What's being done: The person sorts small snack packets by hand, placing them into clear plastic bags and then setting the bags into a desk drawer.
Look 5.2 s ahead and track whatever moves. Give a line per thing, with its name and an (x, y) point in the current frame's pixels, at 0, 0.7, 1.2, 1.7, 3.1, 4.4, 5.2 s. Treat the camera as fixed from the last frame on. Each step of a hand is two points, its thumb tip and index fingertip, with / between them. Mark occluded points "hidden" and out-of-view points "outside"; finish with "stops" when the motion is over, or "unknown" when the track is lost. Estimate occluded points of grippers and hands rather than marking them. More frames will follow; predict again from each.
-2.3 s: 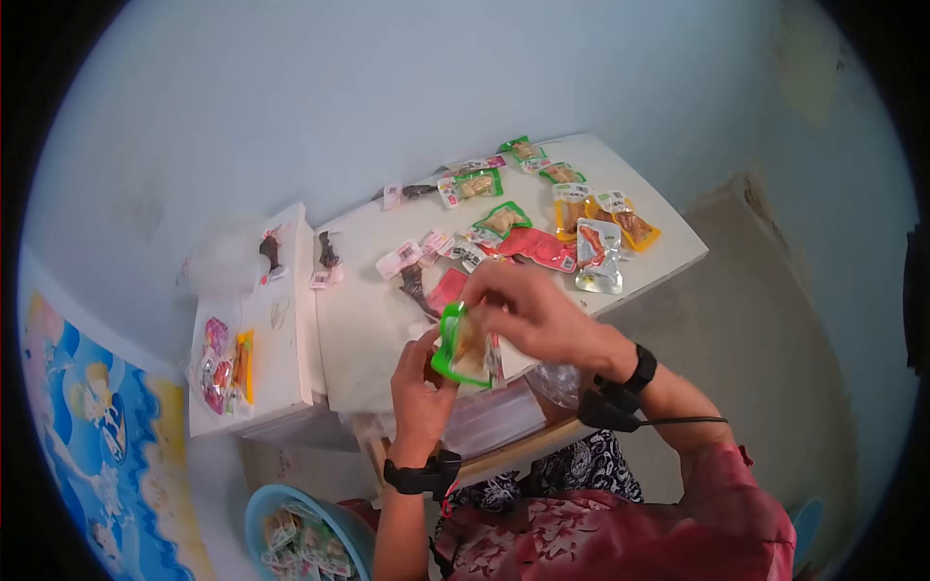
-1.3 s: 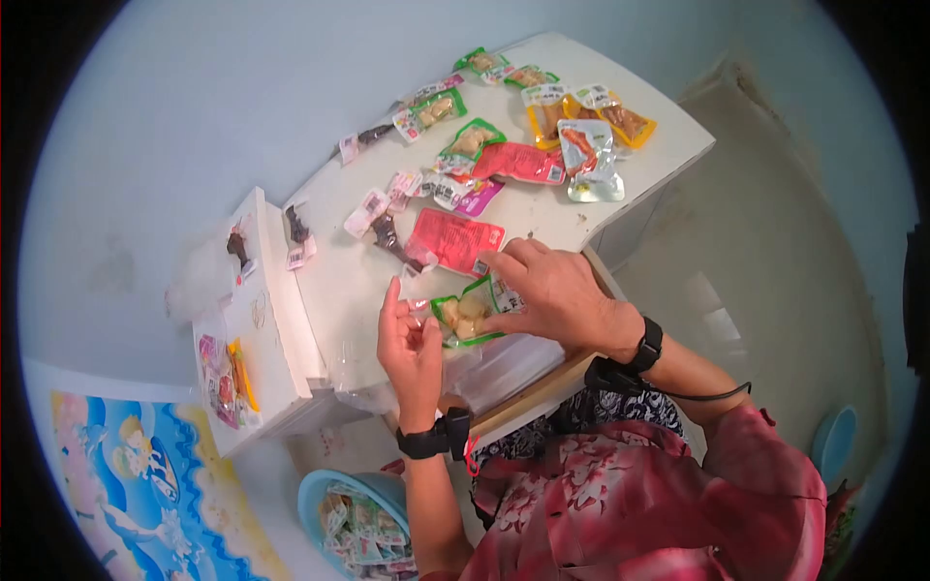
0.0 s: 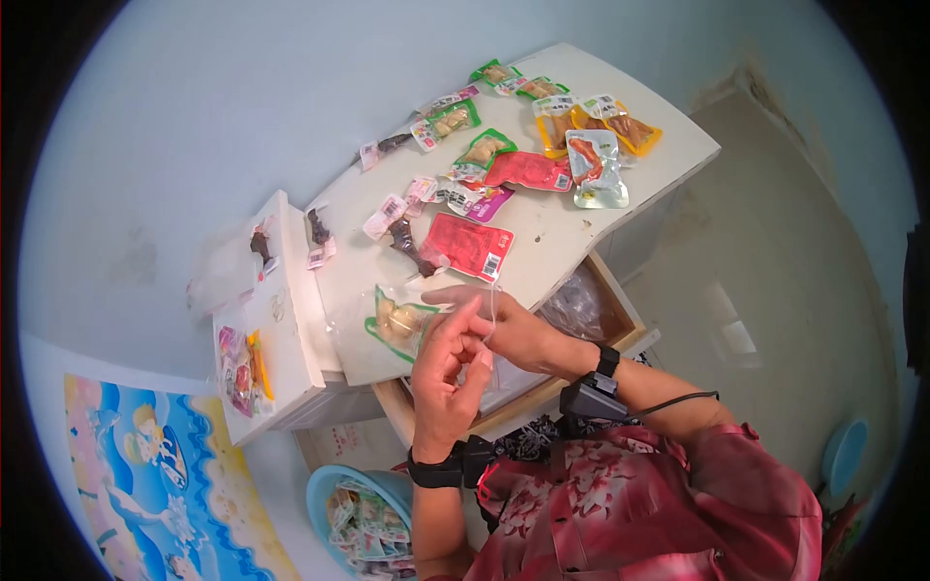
green-edged snack packet: (407, 325) (400, 316) (390, 317) (387, 314) (383, 319) (388, 312) (379, 318)
green-edged snack packet: (482, 153) (482, 153) (482, 153) (482, 153) (473, 177) (463, 361) (461, 343)
left hand: (485, 354)/(469, 297) (406, 376)/(390, 363) (438, 368)/(444, 377) (413, 367)/(415, 382) (420, 396)/(407, 379) (431, 345)/(430, 348) (458, 351)/(450, 344)
right hand: (452, 331)/(427, 296) (439, 301)/(428, 285) (425, 304)/(414, 281) (421, 305)/(405, 278) (485, 150)/(476, 152) (515, 385)/(509, 382) (496, 364)/(496, 350)

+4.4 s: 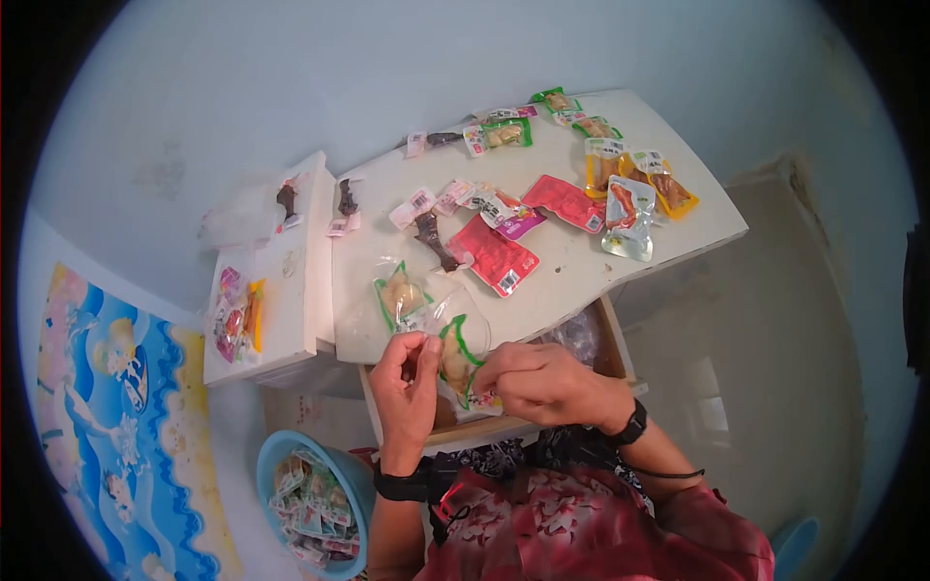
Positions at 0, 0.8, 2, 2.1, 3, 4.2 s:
clear zip plastic bag: (414, 312) (419, 316) (372, 336) (376, 331) (402, 307) (431, 297)
green-edged snack packet: (403, 299) (389, 303) (350, 319) (354, 315) (359, 296) (396, 278)
green-edged snack packet: (464, 366) (459, 348) (362, 340) (349, 341) (345, 324) hidden
left hand: (435, 342)/(433, 345) (459, 355)/(454, 346) (415, 370)/(410, 364) (419, 366)/(416, 362) (406, 341)/(394, 322) (419, 320)/(399, 290)
right hand: (507, 400)/(503, 396) (489, 377)/(493, 364) (416, 357)/(399, 324) (431, 344)/(413, 318) (435, 311)/(429, 276) (477, 305)/(465, 290)

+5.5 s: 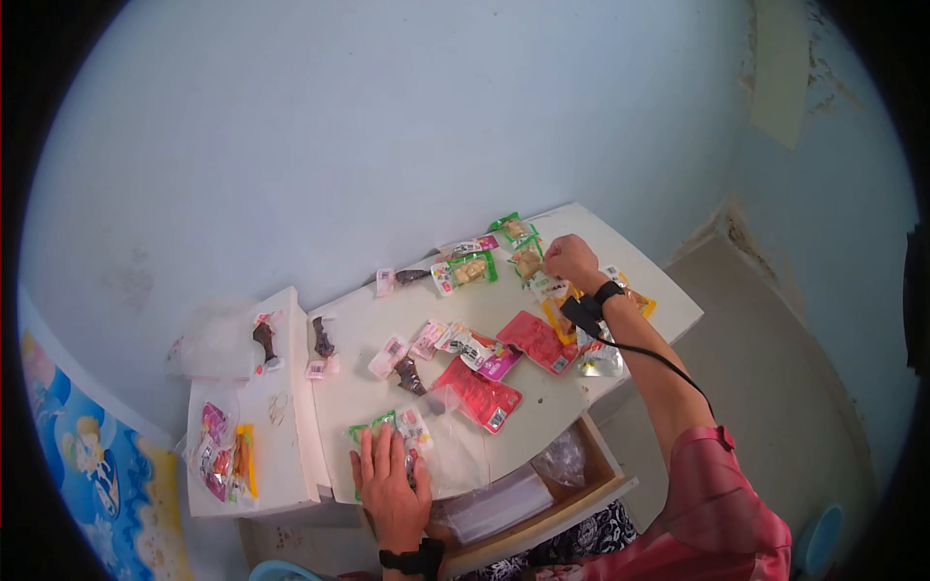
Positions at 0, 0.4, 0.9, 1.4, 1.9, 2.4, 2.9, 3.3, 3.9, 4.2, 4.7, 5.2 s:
clear zip plastic bag: (429, 450) (430, 449) (424, 456) (415, 457) (389, 451) (414, 432) (404, 425) (402, 426) (395, 431) (401, 431) (413, 425) (406, 425)
green-edged snack packet: (387, 428) (393, 425) (398, 441) (401, 441) (363, 447) (370, 423) hidden hidden hidden hidden hidden hidden
green-edged snack packet: hidden hidden (379, 482) (382, 483) (359, 489) (400, 467) (403, 464) (403, 458) stops
green-edged snack packet: (527, 260) (520, 242) (538, 433) (492, 474) (404, 437) (418, 432) (397, 416) (392, 415) (382, 416) (385, 416) stops
left hand: (417, 464)/(397, 439) (419, 465)/(408, 439) (477, 471)/(432, 439) (451, 464)/(448, 461) (450, 468)/(445, 464) (367, 437)/(338, 410) (387, 434)/(349, 404) (390, 430)/(340, 400) (365, 429)/(323, 402) (374, 430)/(340, 402) (377, 432)/(358, 407) (377, 434)/(362, 412)
right hand: (548, 267)/(550, 263) (551, 242)/(551, 234) (563, 427)/(561, 420) (511, 456)/(503, 450) (437, 441)/(429, 403) (456, 429)/(440, 391) (412, 396)/(410, 373) (422, 419)/(420, 387) (422, 430)/(422, 418) (433, 441)/(439, 433) (442, 387)/(452, 396) (461, 275)/(450, 257)

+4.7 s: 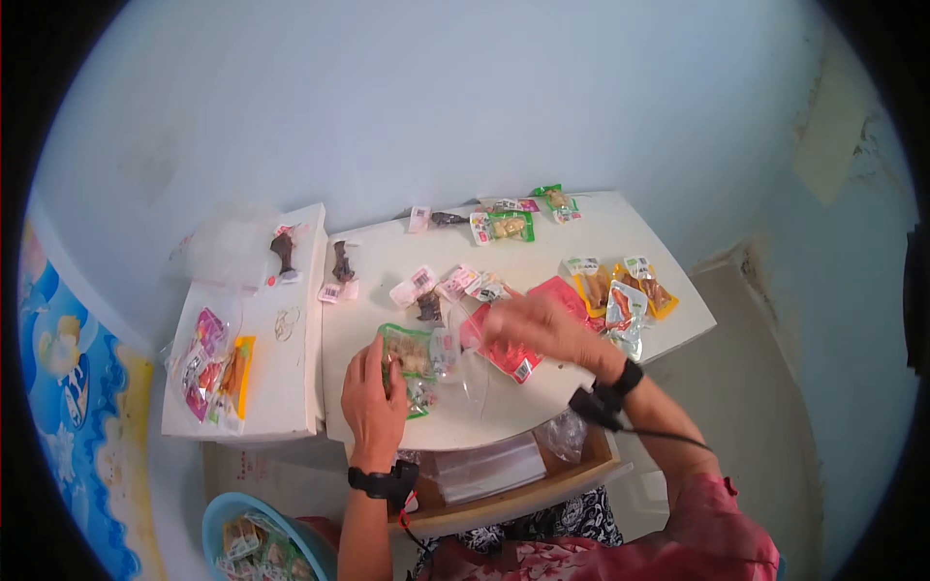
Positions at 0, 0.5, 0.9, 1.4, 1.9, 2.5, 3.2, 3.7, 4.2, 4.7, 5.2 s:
clear zip plastic bag: (433, 366) (426, 365) (431, 365) (432, 368) (445, 378) (439, 385) (430, 385) (416, 400) (421, 406) (437, 405) (431, 405)
green-edged snack packet: (416, 398) (420, 396) (419, 396) (418, 399) (416, 409) (398, 414) (399, 415) (364, 418) (361, 403) hidden hidden
green-edged snack packet: (417, 350) (414, 349) (417, 351) (419, 352) (434, 360) (433, 360) (422, 365) (411, 370) (412, 369) (427, 372) (423, 367)
green-edged snack packet: (503, 227) (486, 225) (508, 258) (546, 248) (577, 383) (572, 413) (486, 379) (423, 405) (415, 413) stops
left hand: (394, 367)/(380, 336) (392, 369)/(382, 342) (393, 372)/(382, 344) (392, 372)/(381, 348) (429, 393)/(407, 367) (464, 398)/(459, 398) (478, 406)/(475, 403) (489, 421)/(488, 412) (370, 407)/(332, 383) (404, 415)/(370, 391) (411, 427)/(377, 392)
right hand: (490, 326)/(491, 339) (502, 229)/(493, 209) (503, 252)/(496, 228) (565, 241)/(571, 234) (604, 379)/(600, 334) (606, 385)/(608, 387) (529, 386)/(529, 386) (478, 423)/(470, 421) (450, 439)/(439, 431) (471, 442)/(465, 436) (477, 412)/(469, 385)

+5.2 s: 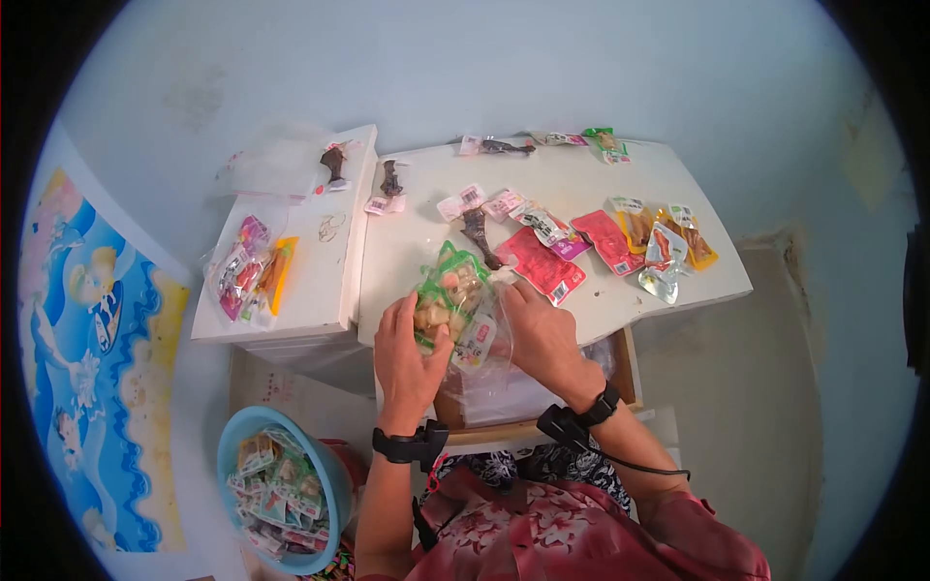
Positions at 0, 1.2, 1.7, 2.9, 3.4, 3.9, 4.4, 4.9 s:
clear zip plastic bag: (465, 312) (469, 288) (471, 285) (420, 264) (459, 258) (485, 258) (481, 260) (483, 268)
green-edged snack packet: (450, 325) (462, 306) (459, 304) (448, 287) (476, 295) (483, 299) (465, 306) (458, 308)
left hand: (442, 332)/(413, 294) (474, 314)/(422, 250) (470, 313)/(424, 257) (371, 255)/(386, 248) (413, 246)/(442, 238) (428, 250)/(444, 244) (421, 233)/(436, 208) (478, 327)/(422, 252)
right hand: (510, 325)/(505, 295) (505, 278)/(506, 259) (521, 316)/(532, 299) (489, 321)/(552, 220) (489, 310)/(503, 240) (513, 242)/(517, 251) (528, 214)/(521, 226) (540, 230)/(522, 235)

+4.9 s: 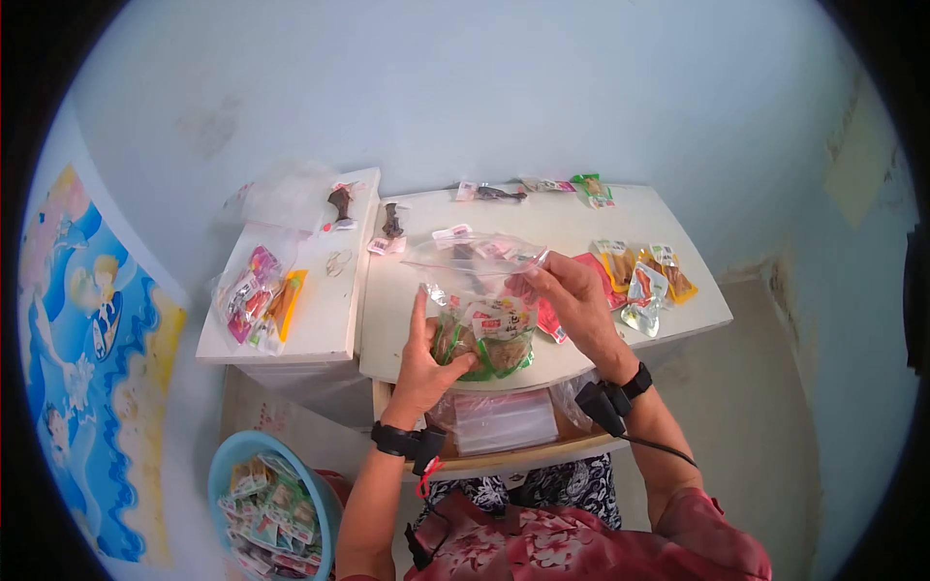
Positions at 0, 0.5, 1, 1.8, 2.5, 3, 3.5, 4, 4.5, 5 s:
clear zip plastic bag: (480, 305) (485, 309) (484, 325) (485, 324) (482, 331) (488, 335) (482, 341) (485, 343) (485, 341) (503, 350)
left hand: (474, 358)/(424, 290) (456, 357)/(424, 300) (477, 365)/(448, 333) (470, 369)/(451, 332) (473, 372)/(450, 337) (473, 372)/(451, 335) (477, 377)/(451, 332) (472, 374)/(457, 332) stops
right hand: (530, 271)/(515, 276) (543, 278)/(526, 281) (483, 347)/(516, 298) (532, 337)/(519, 312) (529, 327)/(513, 304) (535, 316)/(525, 324) (498, 348)/(496, 339) (490, 352)/(483, 340) (528, 342)/(526, 339) (578, 254)/(585, 255)

